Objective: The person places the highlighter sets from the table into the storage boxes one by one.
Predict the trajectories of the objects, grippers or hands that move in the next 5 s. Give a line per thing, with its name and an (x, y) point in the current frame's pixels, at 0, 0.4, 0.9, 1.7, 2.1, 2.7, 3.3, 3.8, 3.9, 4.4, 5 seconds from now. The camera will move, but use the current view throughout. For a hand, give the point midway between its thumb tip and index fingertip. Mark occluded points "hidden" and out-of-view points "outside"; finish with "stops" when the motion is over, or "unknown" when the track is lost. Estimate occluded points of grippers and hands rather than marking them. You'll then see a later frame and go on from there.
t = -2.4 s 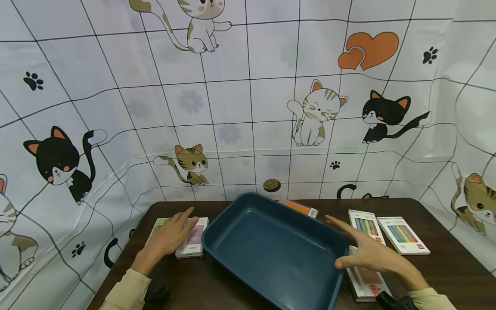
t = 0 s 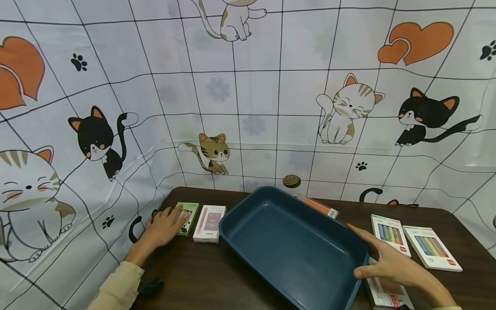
green panda highlighter box: (185, 219) (185, 219) (183, 218) (184, 217) (185, 216) (184, 217) (182, 215) (178, 209) (178, 208) (187, 204) (215, 207)
left hand: (183, 209) (185, 213) (185, 217) (186, 218) (186, 218) (188, 217) (185, 215) (181, 208) (182, 207) (190, 203) (217, 207)

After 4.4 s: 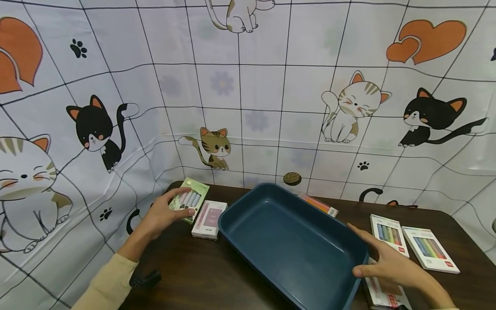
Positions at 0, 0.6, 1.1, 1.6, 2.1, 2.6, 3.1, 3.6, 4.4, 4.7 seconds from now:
green panda highlighter box: (189, 200) (217, 202) (244, 204) (280, 223) (297, 235) (314, 249) (319, 253) (324, 260) (326, 264) (324, 267)
left hand: (190, 198) (217, 203) (245, 204) (281, 223) (300, 235) (315, 248) (320, 254) (325, 258) (327, 263) (324, 250)

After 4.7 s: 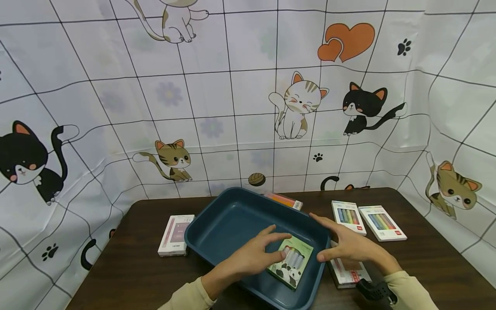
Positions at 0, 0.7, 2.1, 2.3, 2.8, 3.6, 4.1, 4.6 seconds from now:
left hand: (286, 244) (283, 238) (228, 217) (217, 214) (192, 211) (165, 217) (161, 220) (162, 223)

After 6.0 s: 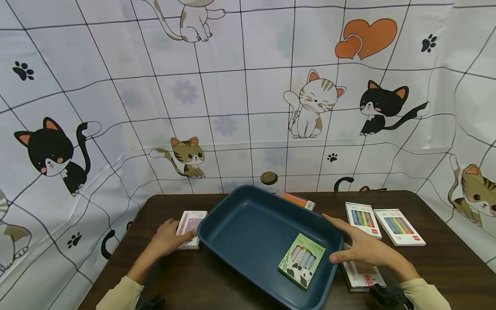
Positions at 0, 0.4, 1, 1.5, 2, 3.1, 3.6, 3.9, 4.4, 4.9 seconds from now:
pink and white highlighter box: (190, 228) (191, 228) (191, 227) (189, 229) (189, 228) (184, 215) (187, 215) (189, 214) (197, 212) (219, 210)
left hand: (187, 227) (190, 229) (189, 222) (191, 223) (190, 222) (180, 210) (184, 209) (186, 208) (194, 205) (215, 204)

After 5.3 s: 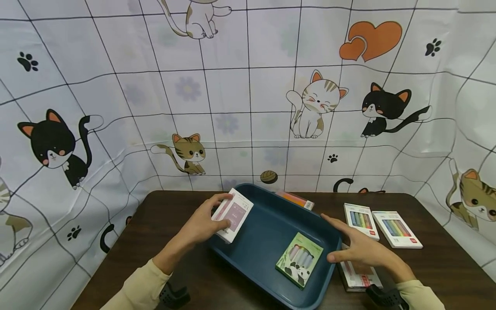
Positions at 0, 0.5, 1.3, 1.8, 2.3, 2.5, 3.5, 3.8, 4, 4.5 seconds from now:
pink and white highlighter box: (232, 215) (249, 225) (271, 235) (268, 232) stops
left hand: (228, 208) (246, 219) (269, 229) (271, 227) (262, 224) (258, 224) (225, 207) (219, 204) (215, 204) (209, 207)

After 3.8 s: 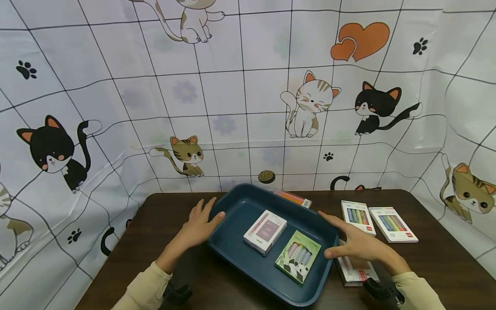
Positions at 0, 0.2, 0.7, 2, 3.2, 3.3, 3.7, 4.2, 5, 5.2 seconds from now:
left hand: (217, 204) (213, 204) (207, 208) stops
right hand: (319, 229) (319, 228) (319, 229) (317, 230) (335, 213) (341, 213) (353, 216) (353, 214) (372, 217) (374, 219)

